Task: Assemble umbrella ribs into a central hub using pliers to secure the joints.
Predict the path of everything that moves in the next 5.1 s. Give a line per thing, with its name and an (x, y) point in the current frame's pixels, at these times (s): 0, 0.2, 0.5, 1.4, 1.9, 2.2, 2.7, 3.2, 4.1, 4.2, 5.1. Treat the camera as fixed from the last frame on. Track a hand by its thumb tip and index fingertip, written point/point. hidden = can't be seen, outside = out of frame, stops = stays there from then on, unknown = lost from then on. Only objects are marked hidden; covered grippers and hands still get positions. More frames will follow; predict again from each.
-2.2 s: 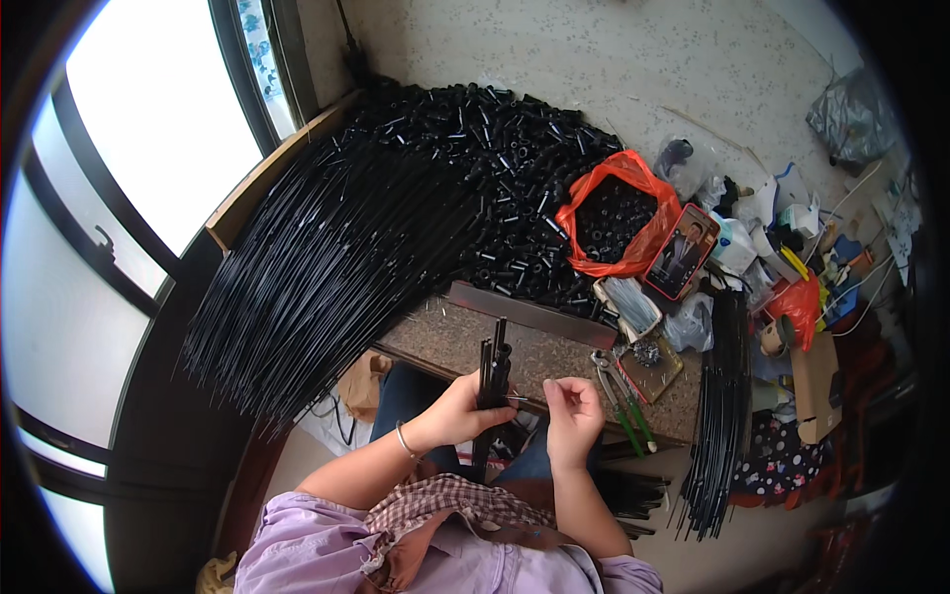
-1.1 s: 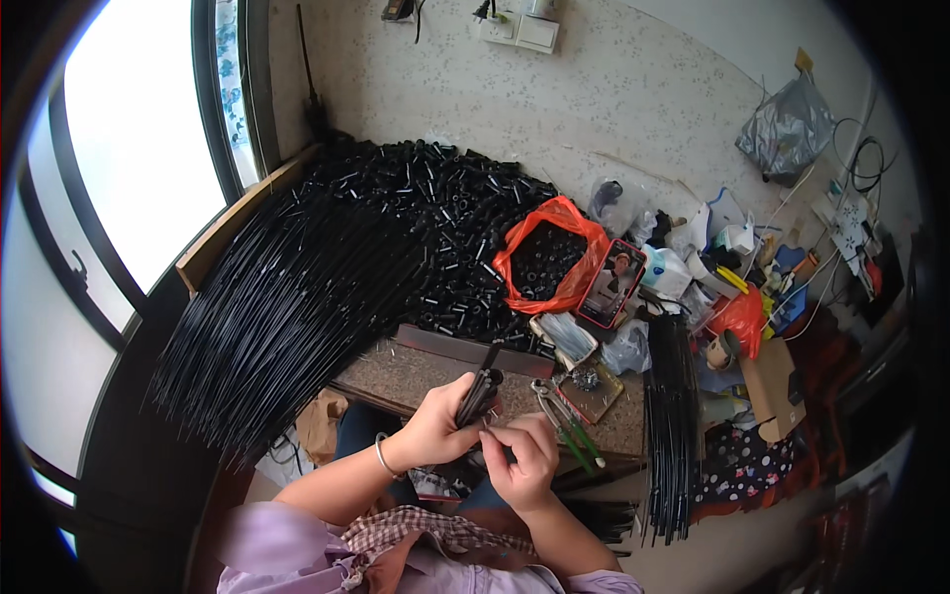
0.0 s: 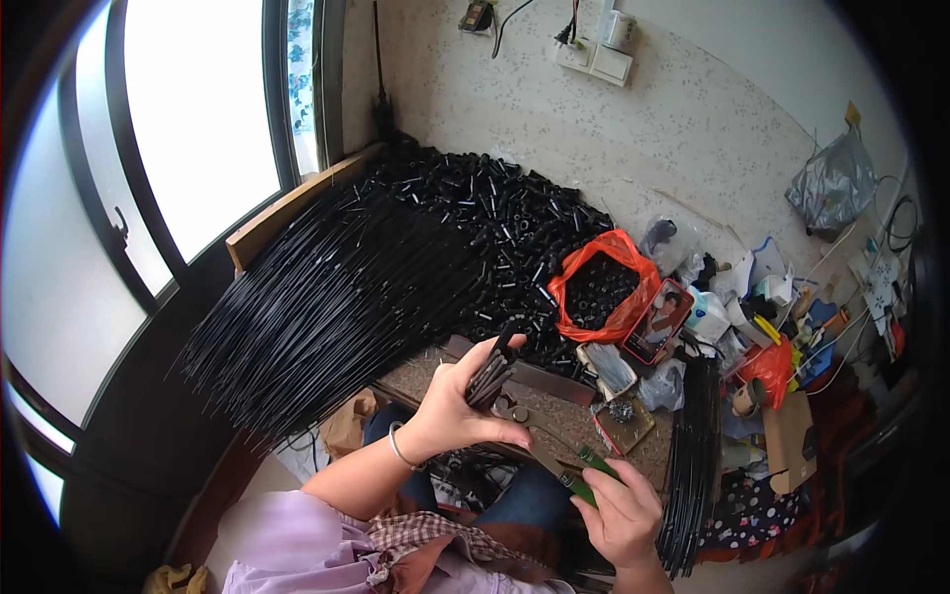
black umbrella rib assembly: (487, 383) (506, 389) (502, 388) (510, 375) (505, 379) (494, 378) (489, 394) (486, 370) (499, 395) (505, 392) (514, 394)
green-handled pliers: (558, 451) (533, 489) (561, 452) (559, 452) (531, 473) (536, 466) (530, 470) (552, 444) (527, 488) (526, 484) (538, 490)
left hand: (531, 450)/(522, 341) (537, 466)/(546, 382) (539, 452)/(534, 383) (538, 448)/(531, 390) (534, 445)/(522, 403) (547, 433)/(539, 403) (540, 438)/(526, 408) (520, 400)/(513, 362) (504, 409)/(519, 396) (505, 406)/(523, 400) (537, 461)/(542, 406)
right hand: (568, 511)/(585, 501) (551, 523)/(536, 523) (556, 490)/(574, 456) (545, 484)/(569, 454) (534, 513)/(509, 484) (506, 496)/(513, 489) (518, 494)/(526, 485) (548, 498)/(552, 475) (558, 517)/(530, 524) (548, 523)/(519, 524) (558, 522)/(531, 540)

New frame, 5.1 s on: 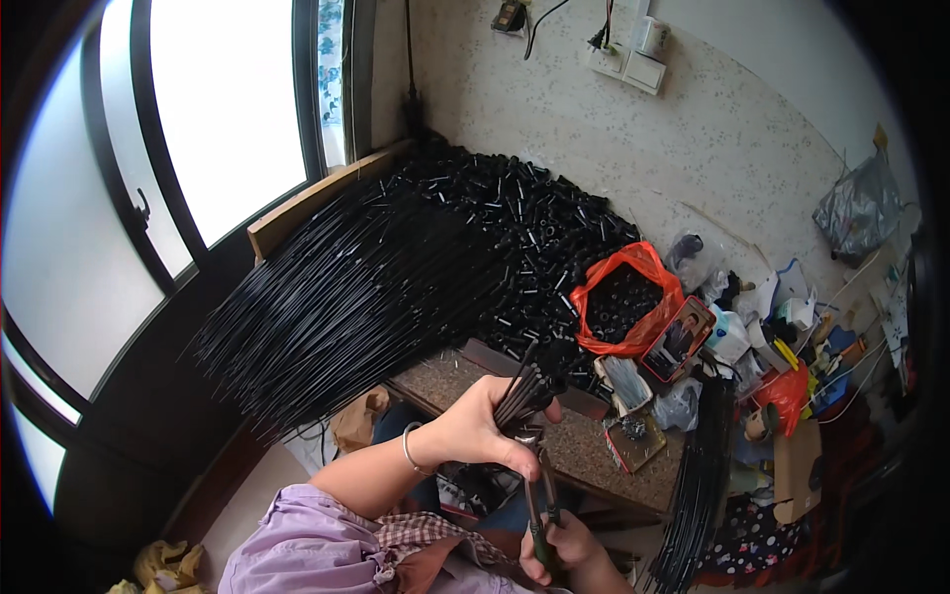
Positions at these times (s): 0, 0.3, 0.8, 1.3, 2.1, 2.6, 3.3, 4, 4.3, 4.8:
black umbrella rib assembly: (522, 404) (515, 399) (528, 402) (523, 405) (521, 415) (570, 452) (555, 457) (501, 416) (506, 403) (520, 421)
green-handled pliers: (540, 500) (571, 457) (541, 490) (591, 452) (618, 412) (651, 429) (646, 493) (599, 436) (534, 489) (557, 491)
left hand: (541, 474)/(551, 418) (543, 465)/(545, 410) (557, 458)/(551, 419) (567, 442)/(561, 404) (553, 449)/(549, 420) (595, 487)/(602, 423) (583, 491)/(578, 412) (538, 455)/(551, 398) (533, 461)/(541, 420) (549, 450)/(535, 432)
right hand: (557, 535)/(528, 551) (576, 478)/(598, 456) (535, 524)/(520, 488) (564, 474)/(565, 473) (630, 433)/(639, 424) (590, 451)/(600, 447) (567, 468)/(587, 466) (562, 487)/(555, 476) (528, 525)/(518, 498) (562, 518)/(569, 480)

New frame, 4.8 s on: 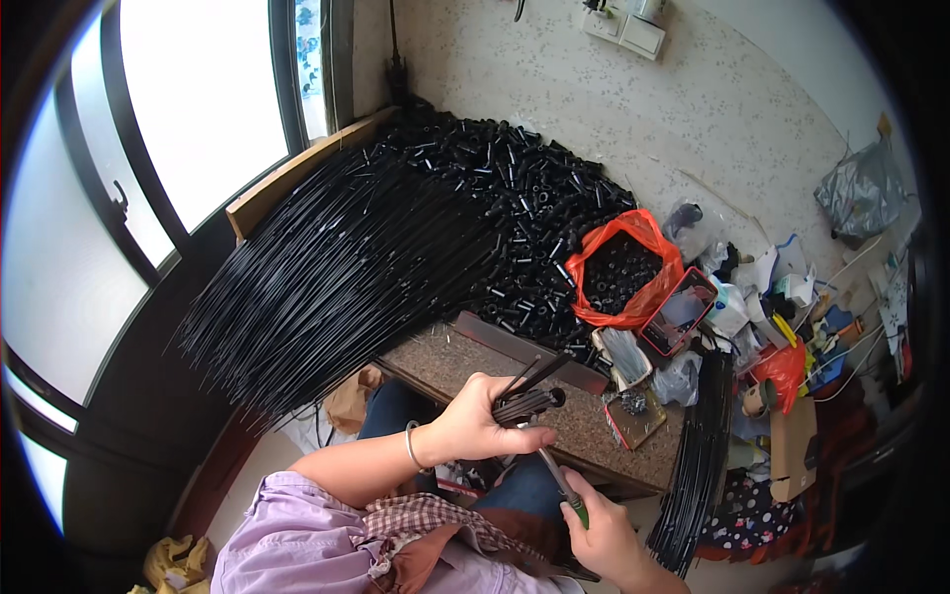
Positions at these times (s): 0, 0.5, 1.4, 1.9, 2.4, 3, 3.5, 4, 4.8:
black umbrella rib assembly: (520, 407) (503, 400) (421, 387) (615, 488) (568, 447) (606, 409) (601, 427) (552, 430) (508, 463)
green-handled pliers: (558, 478) (546, 477) (594, 434) (608, 441) stops
black plastic hub cap: hidden hidden hidden hidden hidden hidden hidden (599, 385) (549, 425)
left hand: (552, 440)/(536, 419) (553, 444)/(536, 422) (323, 296)/(347, 323) (470, 438)/(489, 446) (574, 440)/(579, 433) (633, 372)/(632, 361) (597, 290)/(598, 288) (583, 381)/(604, 367) (541, 429)/(553, 418)
right hand: (564, 507)/(571, 467) (533, 509)/(535, 480) (590, 462)/(617, 447) (771, 516)/(762, 476) (603, 444)/(607, 432) (647, 402)/(646, 395) (651, 397)/(647, 384) (596, 418)/(596, 408) (554, 460)/(565, 442)

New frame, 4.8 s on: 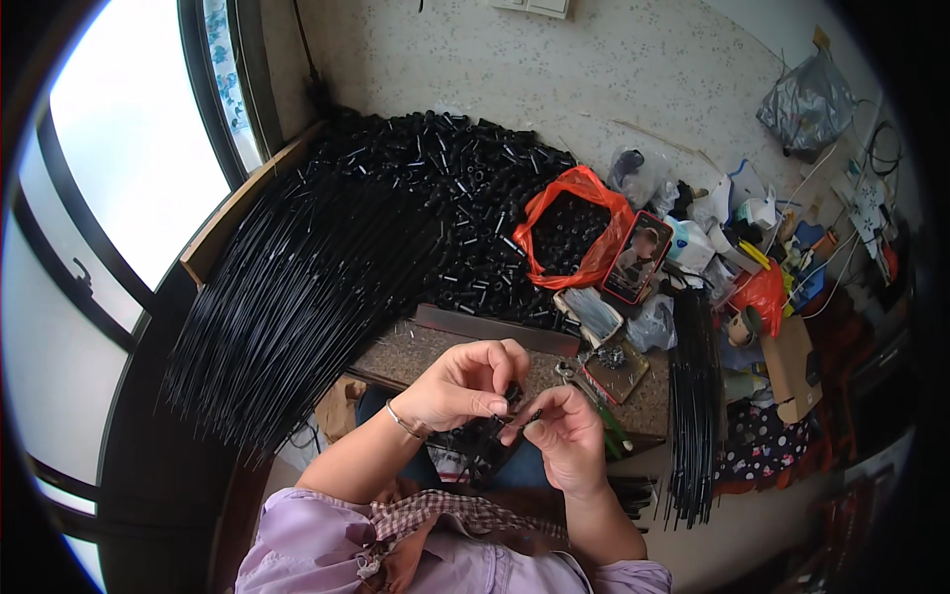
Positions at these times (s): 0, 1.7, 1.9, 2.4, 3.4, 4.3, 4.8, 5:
black umbrella rib assembly: (482, 440) (516, 424) (522, 431) (504, 429) (455, 398) (454, 400) (452, 389) (464, 393)
green-handled pliers: (594, 404) (594, 404) (594, 404) (594, 404) (555, 420) (532, 420) (550, 424) (534, 453)
black plastic hub cap: (512, 394) (541, 408) (535, 423) (509, 399) (463, 357) (448, 370) (458, 364) (472, 371)
left hand: (505, 400)/(516, 386) (549, 419)/(541, 390) (534, 434)/(552, 419) (509, 399)/(522, 408) (467, 332)/(512, 331) (479, 362)/(500, 342) (520, 414)/(505, 335) (521, 434)/(518, 348)
right hand: (529, 428)/(536, 408) (556, 413)/(559, 405) (528, 440)/(540, 375) (526, 420)/(548, 398) (564, 473)/(569, 463) (566, 447)/(567, 423) (572, 451)/(575, 434) (528, 492)/(523, 488)

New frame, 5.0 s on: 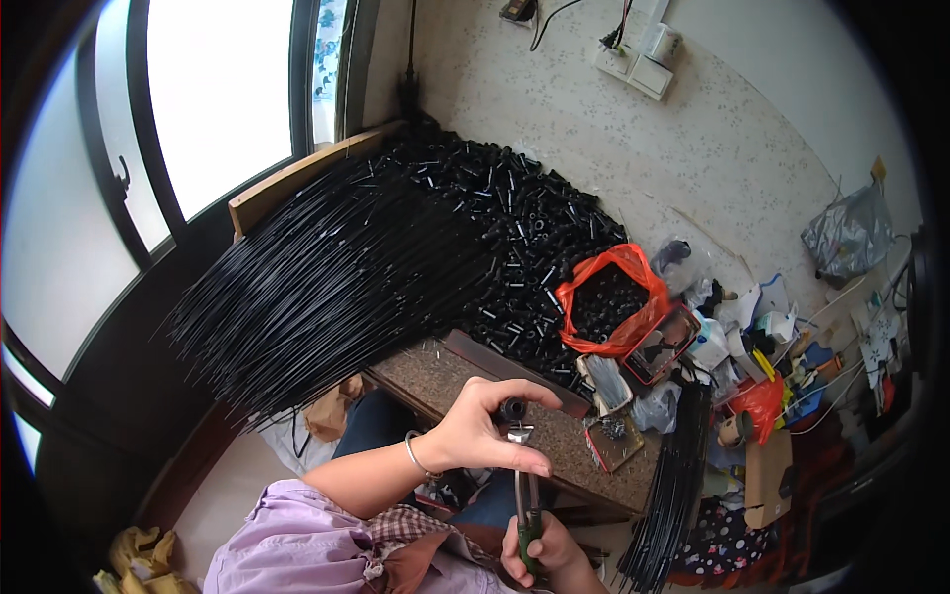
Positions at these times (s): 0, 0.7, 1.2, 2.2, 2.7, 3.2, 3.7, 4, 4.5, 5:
black umbrella rib assembly: (499, 426) (485, 416) (490, 420) (519, 435) (518, 430) (539, 460) (538, 483) (537, 481) (499, 442) (502, 434)
green-handled pliers: (527, 496) (547, 465) (544, 459) (625, 415) (594, 402) (668, 434) (665, 501) (664, 503) (621, 439) (539, 492)
black plastic hub cap: (512, 408) (495, 398) (500, 402) (522, 414) (522, 413) (551, 448) (553, 472) (549, 468) (509, 426) (511, 419)
left hand: (544, 475)/(556, 398) (538, 461)/(536, 379) (539, 462)/(541, 392) (562, 443)/(559, 400) (561, 441)/(560, 403) (582, 483)/(589, 431) (581, 521)/(585, 439) (581, 522)/(585, 434) (553, 470)/(565, 407) (552, 451)/(546, 415)
right hand: (518, 530)/(511, 526) (525, 510)/(545, 482) (539, 487)/(567, 464) (605, 443)/(612, 438) (606, 431)/(609, 422) (599, 442)/(619, 439) (564, 487)/(597, 484) (559, 486)/(592, 483) (565, 491)/(564, 482) (539, 533)/(517, 506)

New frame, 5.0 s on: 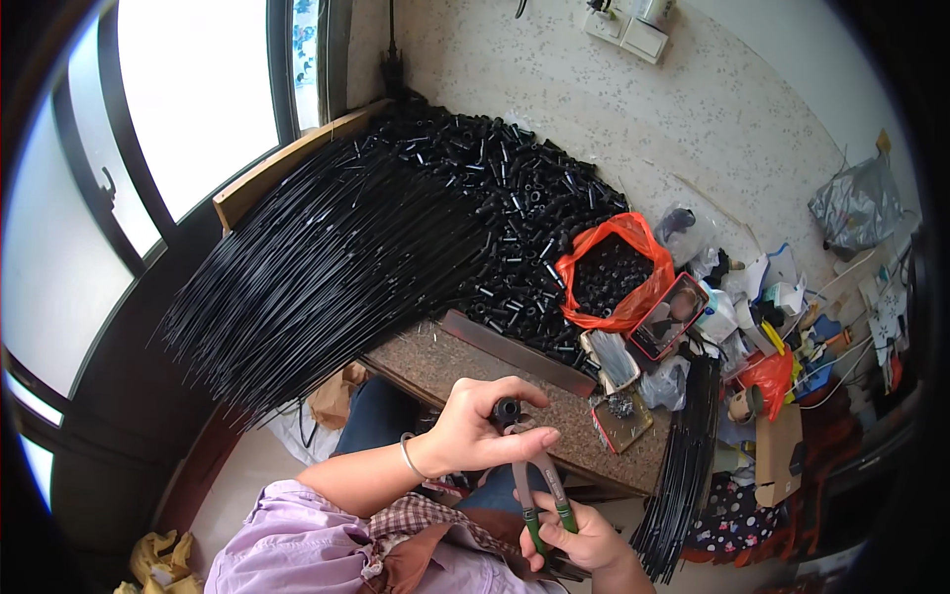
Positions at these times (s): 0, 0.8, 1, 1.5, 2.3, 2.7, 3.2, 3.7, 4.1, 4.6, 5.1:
black umbrella rib assembly: (497, 426) (487, 426) (485, 419) (474, 436) hidden hidden hidden hidden hidden hidden hidden
green-handled pliers: (540, 484) (534, 478) (553, 449) (560, 420) (574, 434) stops
black plastic hub cap: (506, 410) (495, 411) (494, 404) (475, 418) hidden hidden hidden hidden hidden hidden hidden
bunch of loose black umbrella ribs: hidden hidden hidden hidden hidden hidden (290, 235) (271, 206) (264, 172) (409, 115) (548, 275)
left hand: (551, 443)/(545, 404) (547, 431)/(535, 399) (542, 428)/(542, 399) (518, 436)/(530, 411) (379, 304)/(402, 279) (301, 247)/(300, 242) (300, 244)/(300, 245) (275, 210)/(275, 210) (299, 186)/(277, 184) (433, 128)/(430, 129) (567, 292)/(560, 291)
right hand: (542, 527)/(519, 497) (521, 504)/(521, 493) (542, 485)/(545, 474) (557, 447)/(581, 432) (714, 479)/(730, 473) (690, 470)/(705, 471) (574, 435)/(584, 423) (564, 436)/(570, 422) (562, 438)/(570, 426) (567, 438)/(572, 425) (562, 448)/(570, 433)

